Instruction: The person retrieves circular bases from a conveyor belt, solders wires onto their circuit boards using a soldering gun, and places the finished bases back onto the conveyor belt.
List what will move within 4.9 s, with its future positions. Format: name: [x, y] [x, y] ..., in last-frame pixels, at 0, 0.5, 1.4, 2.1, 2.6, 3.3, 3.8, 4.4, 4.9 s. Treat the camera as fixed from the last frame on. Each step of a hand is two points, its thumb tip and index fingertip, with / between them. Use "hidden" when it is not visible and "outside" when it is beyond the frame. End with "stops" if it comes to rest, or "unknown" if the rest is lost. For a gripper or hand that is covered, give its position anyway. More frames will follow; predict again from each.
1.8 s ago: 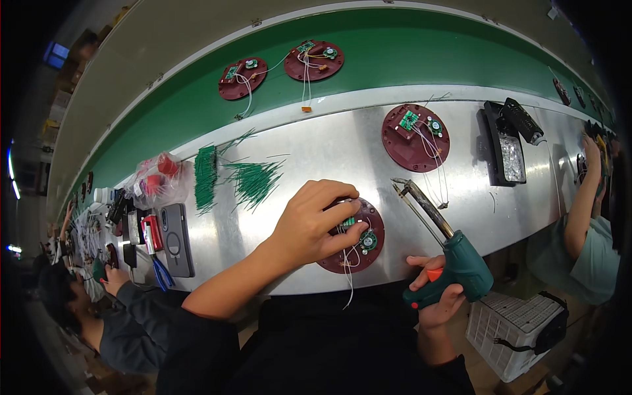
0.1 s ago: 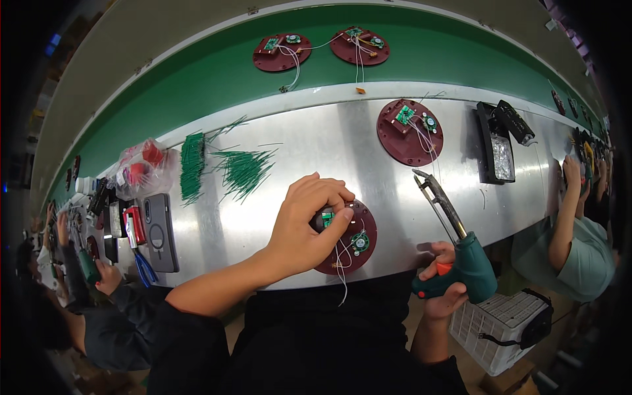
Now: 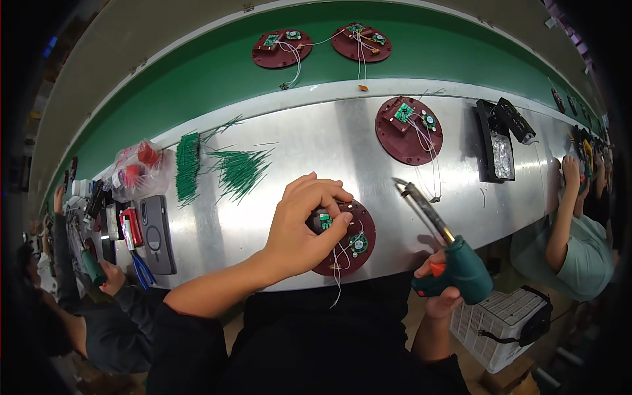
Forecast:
green soldering gun: [459, 261] [430, 265] [449, 257] [472, 246] [469, 245] [461, 256] [452, 231] [454, 233] [458, 227]
maroon circular base with circuit board: [340, 238] [342, 234] [340, 233] [341, 200] [300, 27] stops
maroon circular base with circuit board: [282, 49] [282, 49] [282, 49] [282, 49] [364, 38] [335, 207] [335, 211] [335, 211] [346, 214]
left hand: [345, 217]/[335, 218] [344, 218]/[333, 222] [346, 220]/[334, 221] [327, 230]/[360, 165] [372, 61]/[358, 16] [308, 248]/[343, 185] [258, 142]/[255, 124] [271, 138]/[267, 135] [325, 197]/[332, 182]
right hand: [456, 297]/[436, 250] [430, 290]/[412, 270] [446, 291]/[426, 249] [478, 278]/[443, 247] [474, 273]/[441, 247] [464, 288]/[431, 252] [456, 265]/[426, 230] [458, 264]/[427, 233] [466, 256]/[432, 231]

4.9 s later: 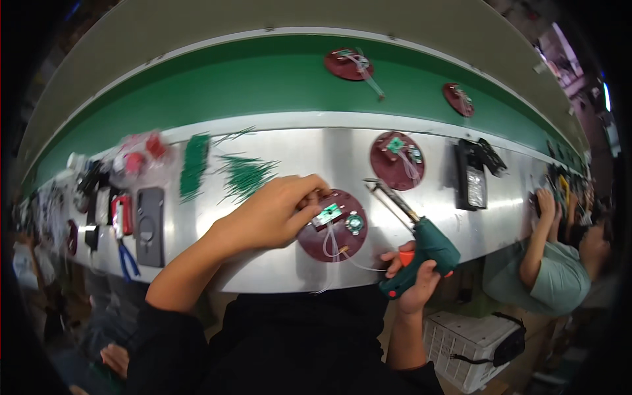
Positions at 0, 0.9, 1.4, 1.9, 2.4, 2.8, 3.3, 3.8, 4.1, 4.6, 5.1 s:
green soldering gun: [429, 240] [421, 252] [406, 283] [400, 284] [438, 271] [436, 262] [428, 264] [414, 244] [409, 242] [416, 261] [423, 280]
maroon circular base with circuit board: [332, 226] [335, 239] [329, 240] [330, 240] [332, 240] [333, 241] [329, 238] [332, 239] [328, 240] [326, 254] [319, 246]
left hand: [316, 209]/[322, 197] [324, 222]/[327, 209] [325, 226]/[331, 216] [326, 225]/[331, 215] [326, 226]/[332, 215] [322, 228]/[333, 213] [314, 218]/[310, 214] [330, 228]/[330, 218] [332, 234]/[330, 225] [337, 238]/[335, 230] [332, 235]/[321, 232]
right hand: [436, 263]/[405, 244] [431, 279]/[391, 255] [397, 306]/[382, 283] [389, 305]/[382, 287] [434, 300]/[410, 266] [435, 290]/[409, 259] [427, 292]/[398, 257] [415, 266]/[382, 239] [415, 266]/[374, 244] [429, 269]/[379, 253] [419, 305]/[391, 284]

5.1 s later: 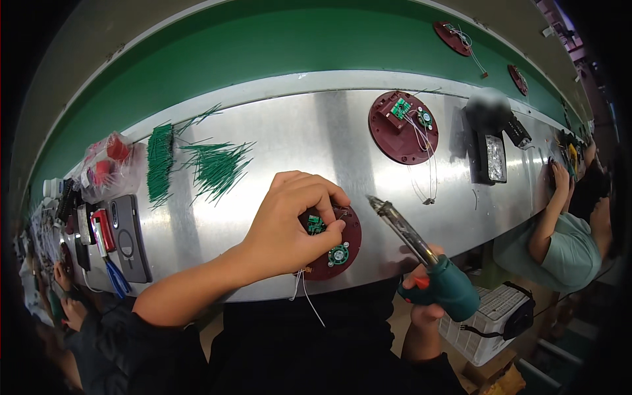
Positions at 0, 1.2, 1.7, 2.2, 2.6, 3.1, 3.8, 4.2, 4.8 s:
green soldering gun: [446, 278] [451, 273] [435, 276] [433, 276] [442, 273] [444, 270] [450, 266] [453, 264] [462, 255]
maroon circular base with circuit board: [322, 240] [325, 237] [325, 235] [331, 234] [333, 236] [332, 236] [330, 240] [329, 242] [358, 249]
left hand: [337, 227]/[323, 225] [335, 231]/[322, 223] [337, 229]/[322, 223] [336, 227]/[323, 221] [336, 229]/[324, 221] [338, 226]/[323, 221] [337, 224]/[325, 218] [338, 226]/[324, 219] [318, 276]/[351, 188]
right hand: [441, 314]/[408, 279] [444, 304]/[413, 274] [431, 299]/[412, 284] [424, 304]/[409, 280] [433, 300]/[411, 280] [441, 296]/[413, 264] [446, 305]/[420, 257] [449, 299]/[422, 255] [465, 291]/[430, 253]

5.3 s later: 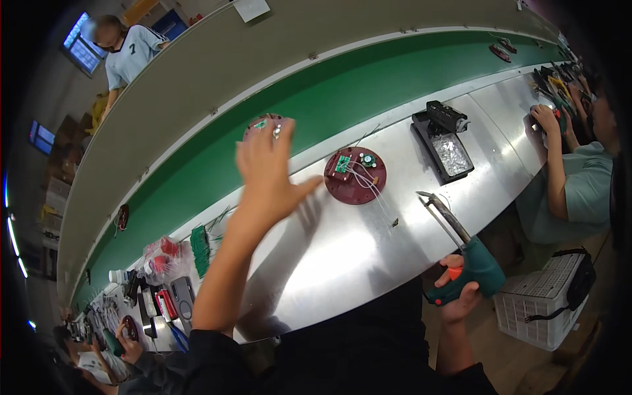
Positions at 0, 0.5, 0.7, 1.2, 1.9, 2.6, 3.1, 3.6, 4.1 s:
green soldering gun: [476, 261] [494, 258] [471, 251] [403, 237] [395, 228] [395, 238] [402, 273] [400, 276] [411, 263]
maroon circular base with circuit board: [355, 175] [339, 218] [324, 250] [316, 258] [316, 258] [310, 264] [315, 265] stops
left hand: [317, 184]/[294, 121] [354, 246]/[343, 203] [338, 278]/[331, 238] [259, 255]/[252, 255] [253, 251]/[249, 246] [277, 250]/[273, 245] [303, 255]/[293, 246] [301, 253]/[292, 250] [300, 254]/[293, 251]
right hand: [480, 288]/[452, 262] [500, 280]/[469, 260] [479, 277]/[443, 257] [413, 263]/[384, 246] [407, 248]/[376, 241] [410, 260]/[375, 252] [399, 302]/[385, 276] [389, 302]/[385, 285] [405, 296]/[395, 271]

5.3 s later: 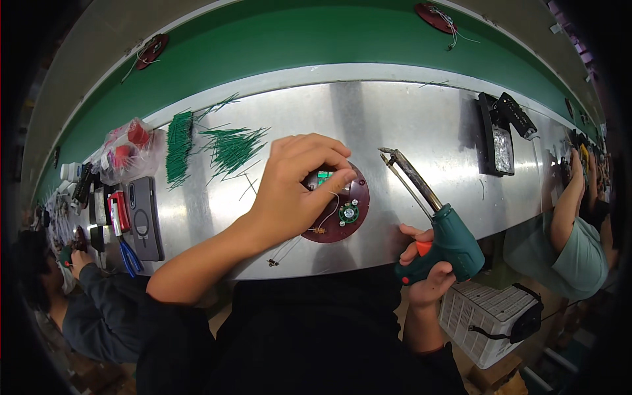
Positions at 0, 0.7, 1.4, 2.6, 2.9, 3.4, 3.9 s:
green soldering gun: [451, 234] [444, 245] [435, 248] [469, 223] [467, 224] stops
maroon circular base with circuit board: [329, 201] [330, 207] [331, 207] [329, 204] [328, 208] [349, 16] [349, 16]
maroon circular base with circuit board: [152, 50] [152, 50] [152, 50] [152, 50] [152, 50] [152, 50] [233, 11]
left hand: [346, 179]/[339, 171] [341, 193]/[331, 190] [341, 194]/[331, 191] [343, 198]/[332, 189] [329, 259]/[350, 203] outside/[253, 15] [251, 22]/[214, 7]
right hand: [450, 270]/[417, 232] [446, 277]/[419, 236] [424, 275]/[409, 256] [476, 252]/[437, 223] [474, 252]/[435, 226] [475, 247]/[439, 222] [470, 249]/[434, 224]

